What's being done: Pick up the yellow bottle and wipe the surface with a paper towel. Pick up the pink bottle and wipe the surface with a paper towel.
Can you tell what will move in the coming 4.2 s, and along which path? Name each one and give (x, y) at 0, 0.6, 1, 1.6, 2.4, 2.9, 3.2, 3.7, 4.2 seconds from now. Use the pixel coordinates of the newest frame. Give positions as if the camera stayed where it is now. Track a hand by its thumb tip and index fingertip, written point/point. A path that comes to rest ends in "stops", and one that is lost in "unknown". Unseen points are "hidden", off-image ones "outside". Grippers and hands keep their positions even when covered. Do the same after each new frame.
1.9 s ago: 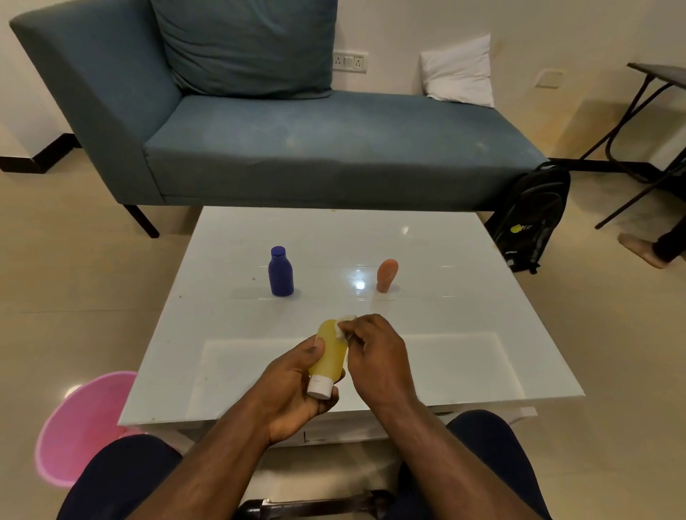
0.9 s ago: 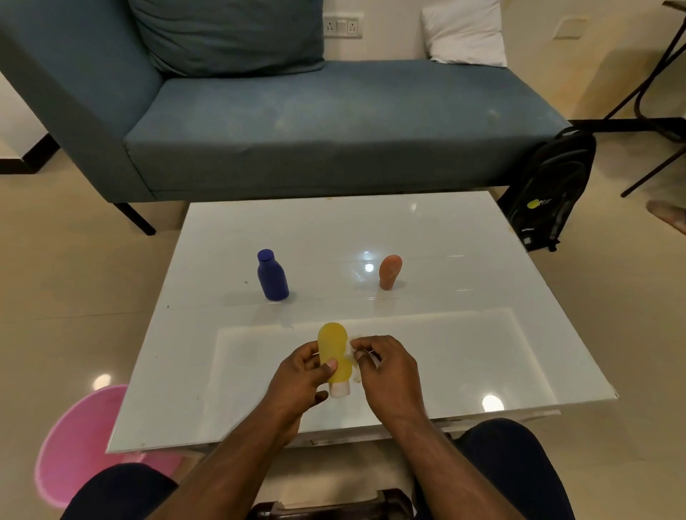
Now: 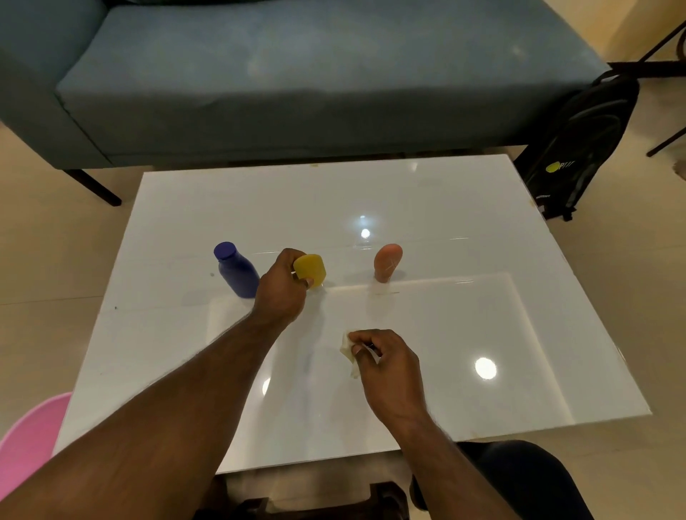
pink bottle: (387, 263) (387, 263) (387, 263) (392, 253) (333, 339) (289, 420) (272, 459) (277, 475) (263, 466)
crumpled paper towel: (349, 348) (353, 348) (363, 344) (375, 335) (354, 361) (301, 475) (273, 470) (256, 465) (222, 500)
left hand: (304, 280)/(307, 265) (319, 288)/(310, 260) (330, 322)/(326, 306) (394, 247)/(390, 238) (323, 303)/(328, 304) (248, 425)/(293, 415) (218, 472)/(278, 458) (228, 490)/(279, 462) (210, 473)/(276, 458)
right hand: (358, 346)/(352, 334) (359, 346)/(354, 335) (372, 341)/(368, 330) (380, 337)/(377, 327) (360, 358)/(357, 345) (311, 457)/(299, 449) (285, 461)/(263, 443) (263, 478)/(252, 436) outside/(217, 500)

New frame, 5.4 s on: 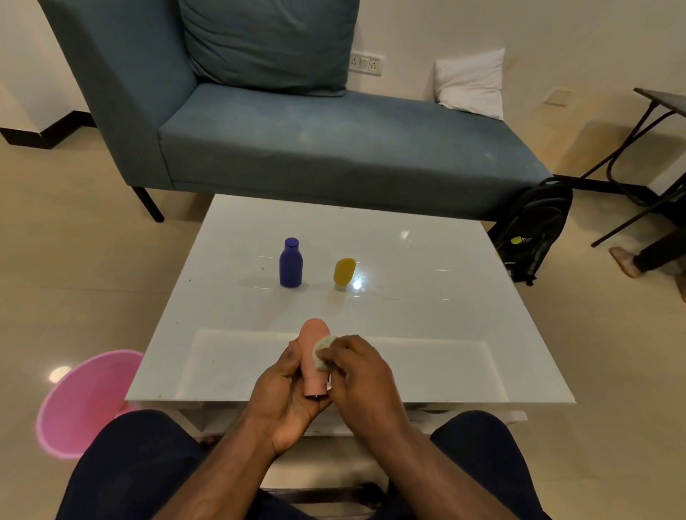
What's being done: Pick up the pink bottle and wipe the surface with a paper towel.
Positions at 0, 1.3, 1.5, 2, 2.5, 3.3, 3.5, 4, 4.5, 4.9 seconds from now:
crumpled paper towel: (323, 351) (322, 346) (311, 364) (319, 364) (321, 366) (321, 356) (326, 337) stops
left hand: (297, 347)/(325, 349) (292, 342)/(326, 346) (297, 343)/(327, 352) (299, 345)/(316, 346) (297, 347)/(317, 346) (300, 350)/(309, 330) (305, 347)/(319, 333) (297, 337)/(322, 348) stops
right hand: (331, 361)/(321, 348) (323, 367)/(318, 347) (318, 391)/(306, 373) (327, 393)/(312, 375) (334, 389)/(319, 375) (330, 364)/(319, 356) (338, 338)/(324, 331) (336, 339)/(322, 331) (329, 339)/(321, 324) (327, 336)/(320, 325)

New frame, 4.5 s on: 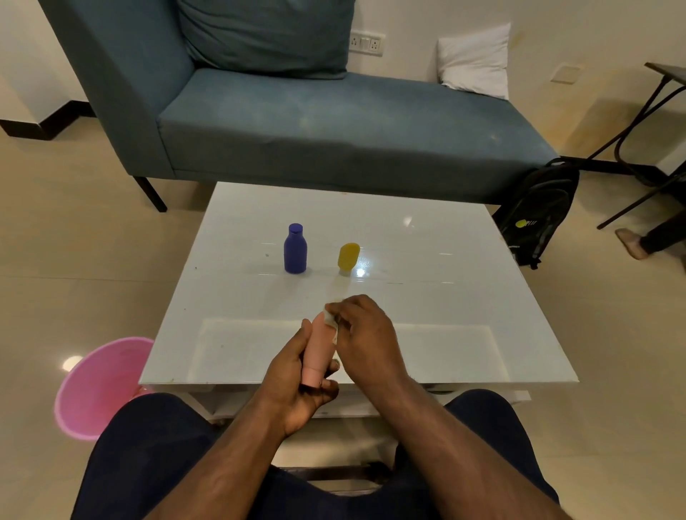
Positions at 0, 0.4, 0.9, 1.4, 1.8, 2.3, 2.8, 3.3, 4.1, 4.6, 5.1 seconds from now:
crumpled paper towel: (330, 319) (329, 319) (327, 322) (312, 327) (310, 340) (321, 322) (330, 318) (316, 339) (321, 340) (331, 322) (330, 321)
right hand: (336, 320)/(327, 307) (334, 318)/(326, 308) (335, 321)/(327, 306) (310, 340)/(305, 327) (310, 364)/(303, 345) (327, 327)/(322, 313) (338, 323)/(330, 310) (321, 358)/(313, 340) (327, 355)/(317, 340) (344, 327)/(332, 320) (343, 327)/(330, 318)

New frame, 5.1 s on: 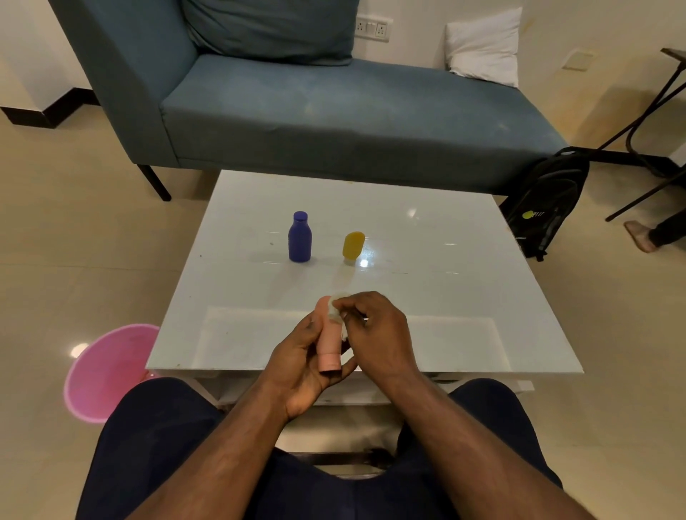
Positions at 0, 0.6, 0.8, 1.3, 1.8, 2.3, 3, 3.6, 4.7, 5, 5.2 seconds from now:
crumpled paper towel: (336, 309) (337, 308) (341, 308) (340, 311) (324, 330) (329, 328) (325, 330) (335, 324) (335, 310) (339, 307) (338, 305)
left hand: (320, 317)/(333, 309) (335, 322)/(338, 306) (345, 335)/(339, 308) (347, 341)/(345, 315) (323, 319)/(342, 315) (318, 321)/(334, 320) (317, 321)/(334, 320) (314, 322)/(333, 322) (323, 324)/(338, 312) stops
right hand: (348, 314)/(335, 306) (343, 309)/(333, 294) (346, 309)/(341, 293) (347, 319)/(338, 304) (327, 344)/(319, 327) (337, 342)/(325, 326) (333, 344)/(324, 327) (338, 339)/(328, 323) (340, 325)/(334, 310) (338, 317)/(334, 299) (344, 311)/(338, 292)

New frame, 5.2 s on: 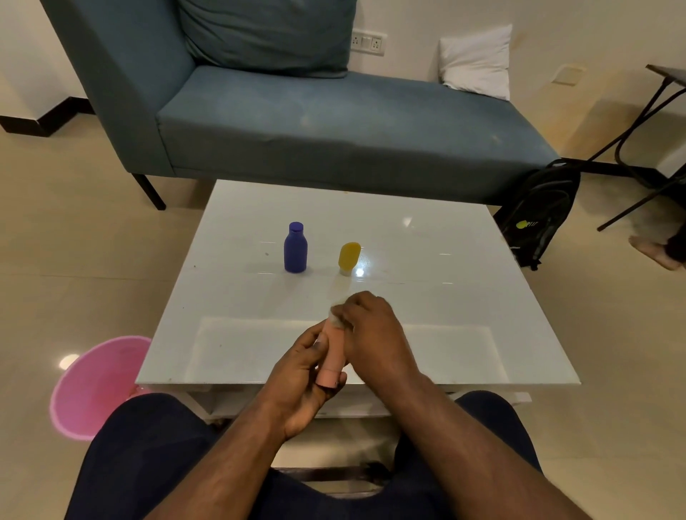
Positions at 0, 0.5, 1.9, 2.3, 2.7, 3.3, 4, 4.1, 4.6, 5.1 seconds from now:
pink bottle: (332, 353) (324, 344) (318, 345) (320, 347) (321, 346) (314, 345) (321, 349) (317, 348) (325, 350) (319, 349)
crumpled paper towel: (334, 318) (335, 329) (326, 317) (327, 321) (330, 321) (319, 339) (329, 323) (320, 341) (334, 325) (324, 338)
left hand: (322, 337)/(336, 325) (311, 336)/(330, 331) (305, 324)/(332, 332) (308, 326)/(334, 330) (310, 324)/(335, 329) (303, 325)/(335, 335) (311, 327)/(338, 331) stops
right hand: (340, 324)/(334, 305) (346, 333)/(334, 324) (330, 321)/(324, 305) (331, 333)/(323, 314) (333, 333)/(327, 315) (322, 356)/(315, 338) (328, 339)/(323, 322) (319, 359)/(314, 339) (335, 335)/(328, 321) (324, 351)/(319, 335)

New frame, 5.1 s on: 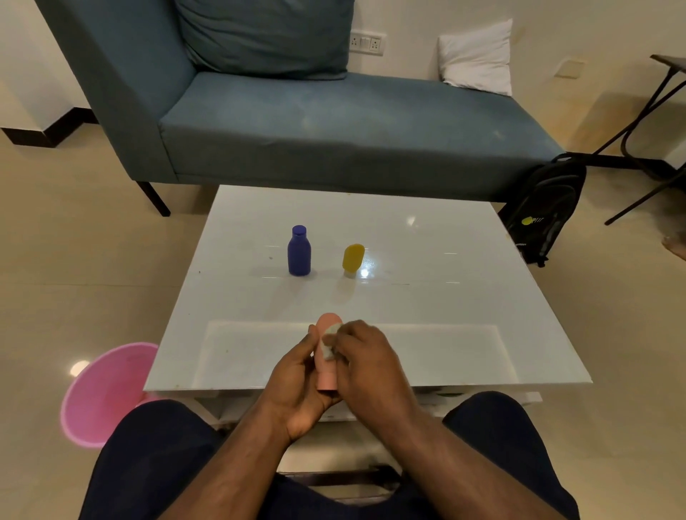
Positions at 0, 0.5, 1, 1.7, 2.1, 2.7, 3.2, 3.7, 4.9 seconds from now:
crumpled paper towel: (329, 341) (333, 336) (337, 329) (327, 355) (328, 358) (335, 331) (327, 327) (321, 333) (328, 337)
left hand: (319, 331)/(346, 339) (322, 332)/(346, 336) (320, 330)/(349, 335) (313, 333)/(335, 341) (306, 332)/(337, 340) (308, 333)/(332, 332) (309, 323)/(338, 327) (304, 328)/(340, 334) (316, 333)/(343, 338)
right hand: (330, 355)/(324, 339) (340, 341)/(333, 330) (338, 339)/(334, 323) (334, 378)/(321, 363) (335, 370)/(324, 358) (344, 340)/(330, 331) (336, 334)/(323, 326) (323, 350)/(315, 337) (334, 343)/(328, 329)

